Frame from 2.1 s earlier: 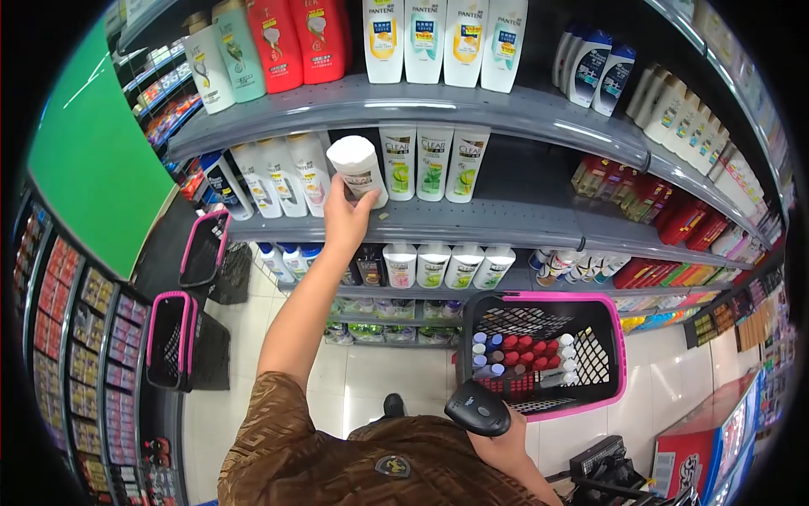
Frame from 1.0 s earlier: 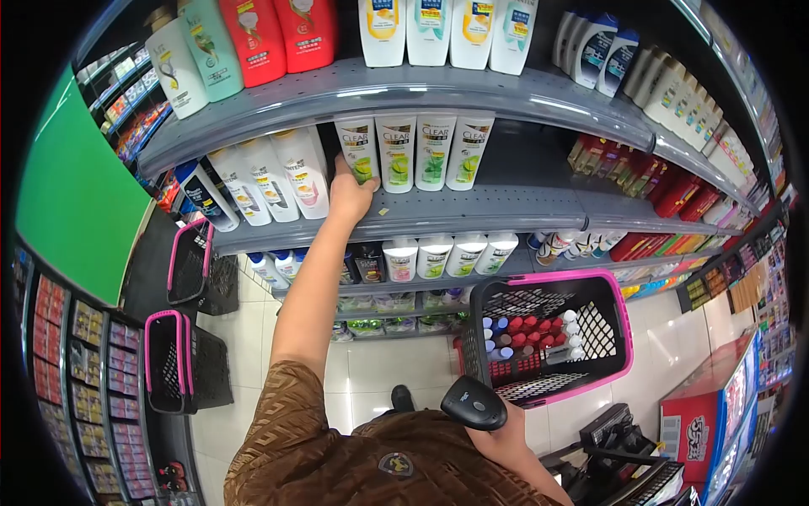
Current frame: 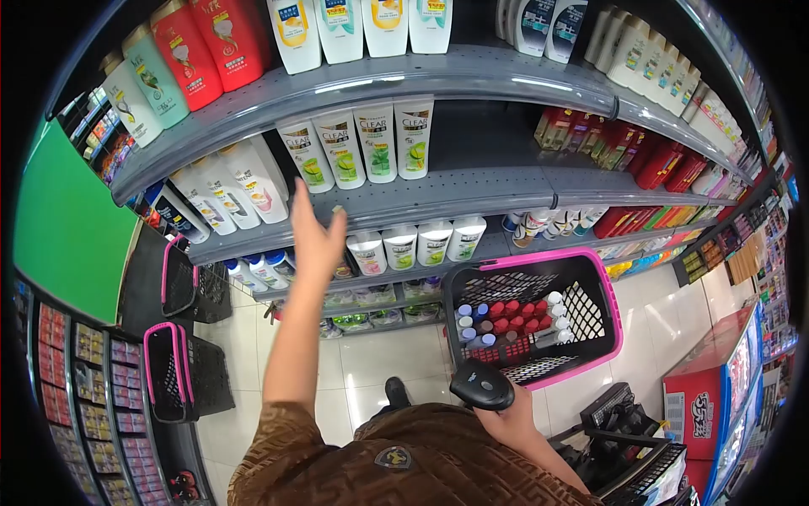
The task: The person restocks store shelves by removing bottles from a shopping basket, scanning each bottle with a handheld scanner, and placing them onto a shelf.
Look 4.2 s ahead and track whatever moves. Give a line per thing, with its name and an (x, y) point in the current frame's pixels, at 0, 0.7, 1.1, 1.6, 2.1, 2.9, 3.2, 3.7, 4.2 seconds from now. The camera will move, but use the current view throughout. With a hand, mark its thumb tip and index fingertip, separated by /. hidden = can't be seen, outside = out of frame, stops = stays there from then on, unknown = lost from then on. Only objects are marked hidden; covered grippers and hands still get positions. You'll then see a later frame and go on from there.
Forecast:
black handheld barcode scanner: (482, 386) (573, 367) (607, 363) (612, 364) (614, 357) (465, 401) (470, 397) (486, 401) (524, 395)
white Clear bottle with green mint label: (556, 338) (556, 338) (565, 333) (562, 338) (521, 315) (421, 338) (419, 339) (372, 272) (407, 151)
left hand: (338, 213)/(298, 181) (517, 336)/(518, 329) (565, 340)/(571, 326) (564, 345)/(568, 329) (533, 315)/(527, 311) (407, 322)/(444, 340) (404, 323)/(447, 338) (390, 301)/(370, 261) (429, 172)/(391, 149)
right hand: (475, 402)/(481, 389) (561, 379)/(562, 369) (598, 369)/(600, 362) (602, 371)/(602, 366) (597, 360)/(596, 358) (459, 417)/(467, 396) (461, 412)/(470, 395) (474, 415)/(482, 393) (509, 407)/(519, 389)

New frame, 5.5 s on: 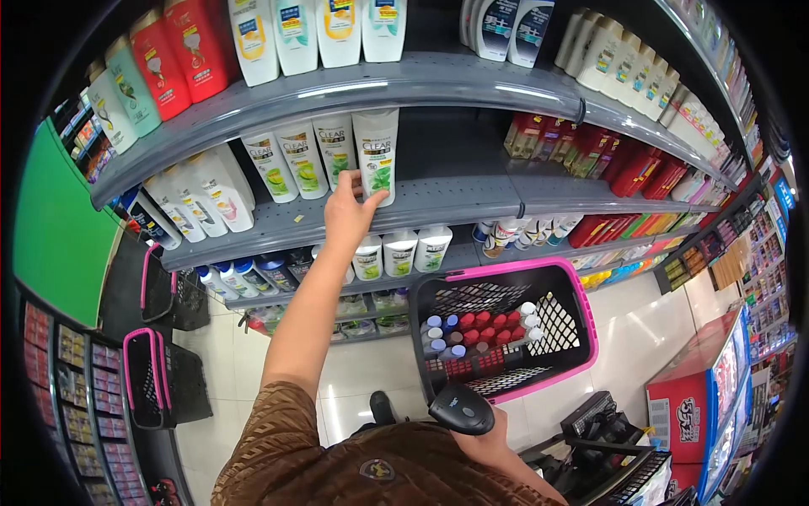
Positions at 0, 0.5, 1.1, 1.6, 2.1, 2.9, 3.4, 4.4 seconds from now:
black handheld barcode scanner: (461, 410) (540, 368) (585, 352) (584, 353) (582, 349) (432, 418) (492, 390) (586, 357)
white Clear bottle with green mint label: (535, 334) (535, 334) (535, 334) (536, 336) (526, 310) (392, 353) (423, 349) (551, 321)
left hand: (386, 195)/(362, 178) (391, 256)/(376, 240) (538, 349)/(536, 333) (531, 344)/(536, 332) (534, 319)/(517, 293) (379, 334)/(410, 363) (404, 334)/(443, 337) (447, 326)/(513, 310)
right hand: (450, 424)/(459, 409) (530, 383)/(530, 372) (574, 358)/(573, 355) (573, 360)/(573, 356) (569, 355)/(569, 354) (431, 436)/(438, 411) (463, 416)/(469, 386) (541, 391)/(557, 350)

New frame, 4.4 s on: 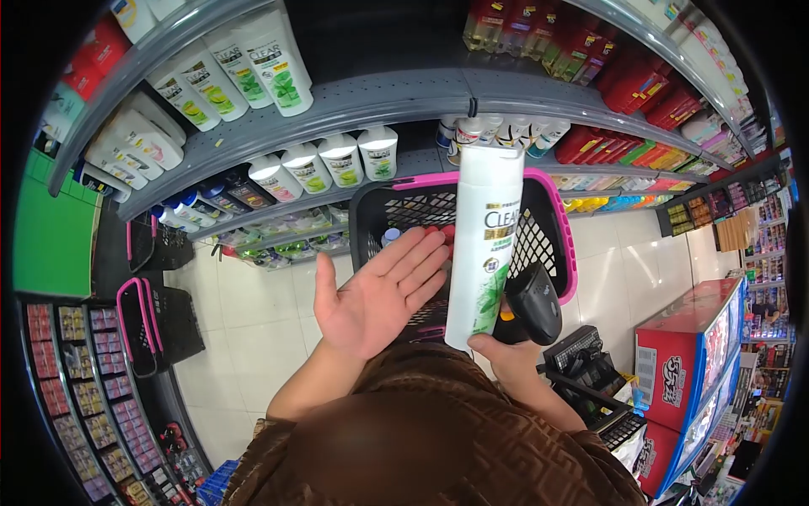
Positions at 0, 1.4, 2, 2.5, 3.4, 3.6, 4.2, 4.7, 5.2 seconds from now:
black handheld barcode scanner: (532, 304) (291, 338) (365, 333) (355, 336) (333, 349) (353, 349) (420, 345) (481, 285) (477, 271)
white Clear bottle with green mint label: (484, 247) (224, 264) (219, 92) (234, 83) (243, 78) (242, 80) (240, 81) (239, 88) (239, 88)
left hand: (317, 248)/(421, 228) (214, 273)/(266, 272) (240, 110)/(220, 97) (253, 104)/(229, 90) (259, 105)/(235, 90) (261, 108)/(237, 94) (264, 116)/(240, 96) (432, 274)/(435, 251) (509, 297)/(494, 271)
right hand: (463, 339)/(494, 287) (291, 361)/(290, 332) (357, 355)/(365, 329) (346, 356)/(354, 336) (327, 368)/(333, 346) (347, 369)/(356, 348) (413, 368)/(422, 345) (473, 320)/(487, 283) (484, 305)/(488, 266)

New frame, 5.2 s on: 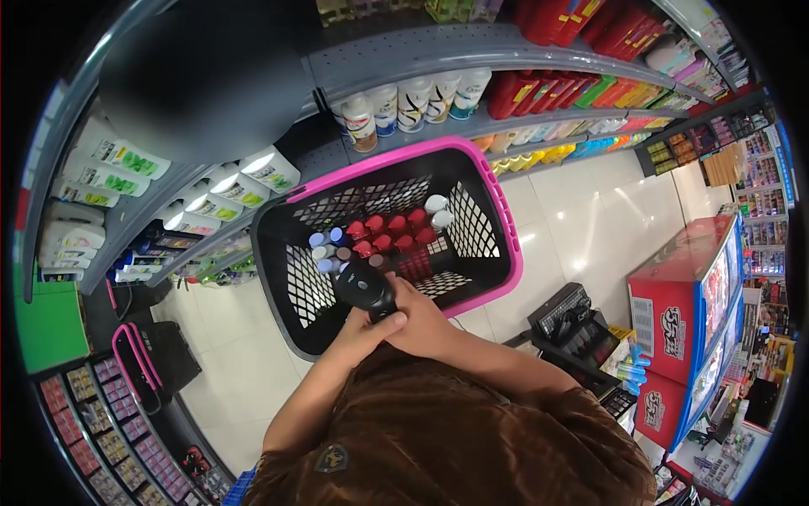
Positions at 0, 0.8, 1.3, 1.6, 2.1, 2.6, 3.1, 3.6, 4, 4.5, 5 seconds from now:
black handheld barcode scanner: (365, 290) (489, 304) (493, 304) (359, 340) (209, 398) (200, 401) (201, 384) (203, 393) (228, 392) (227, 390) (248, 381)
white Clear bottle with pink label: (441, 219) (444, 218) (371, 213) (265, 295) (168, 349) (157, 352) (104, 333) (87, 203) (95, 192) (95, 191) (93, 199)
left hand: (402, 317)/(393, 282) (441, 224)/(443, 214) (373, 228)/(347, 165) (239, 265)/(277, 271) (157, 314)/(175, 341) (148, 317)/(162, 343) (114, 337)/(107, 310) (98, 203)/(85, 193) (113, 209)/(97, 200) (114, 208)/(99, 201) (110, 234)/(88, 234)
right hand: (381, 325)/(381, 280) (475, 320)/(479, 303) (458, 315)/(463, 306) (339, 352)/(337, 342) (217, 412)/(207, 399) (210, 415)/(197, 398) (209, 401)/(200, 381) (206, 406)/(205, 396) (231, 407)/(231, 395) (232, 405)/(231, 395) (251, 399)/(253, 387)

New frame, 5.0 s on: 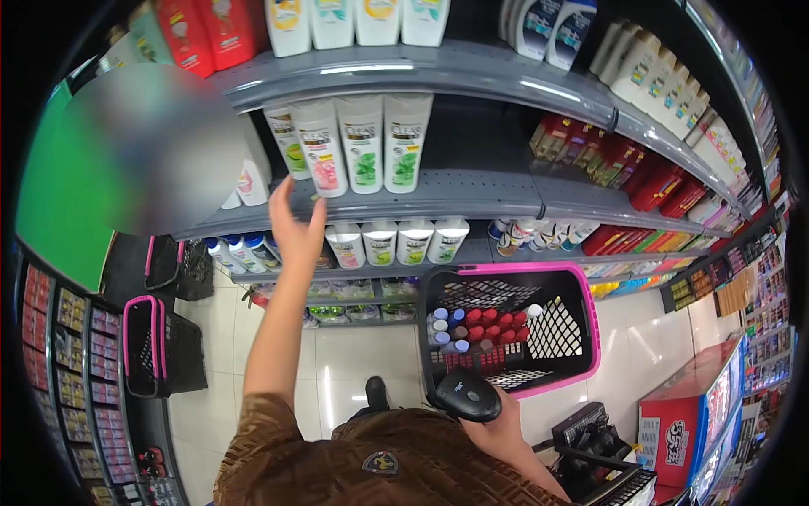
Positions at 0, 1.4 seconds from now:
black handheld barcode scanner: (468, 395) (617, 372)
white Clear bottle with pink label: (533, 311) (603, 288)
left hand: (321, 201)/(291, 179) (586, 298)/(594, 264)
right hand: (461, 413)/(472, 400) (609, 378)/(610, 373)

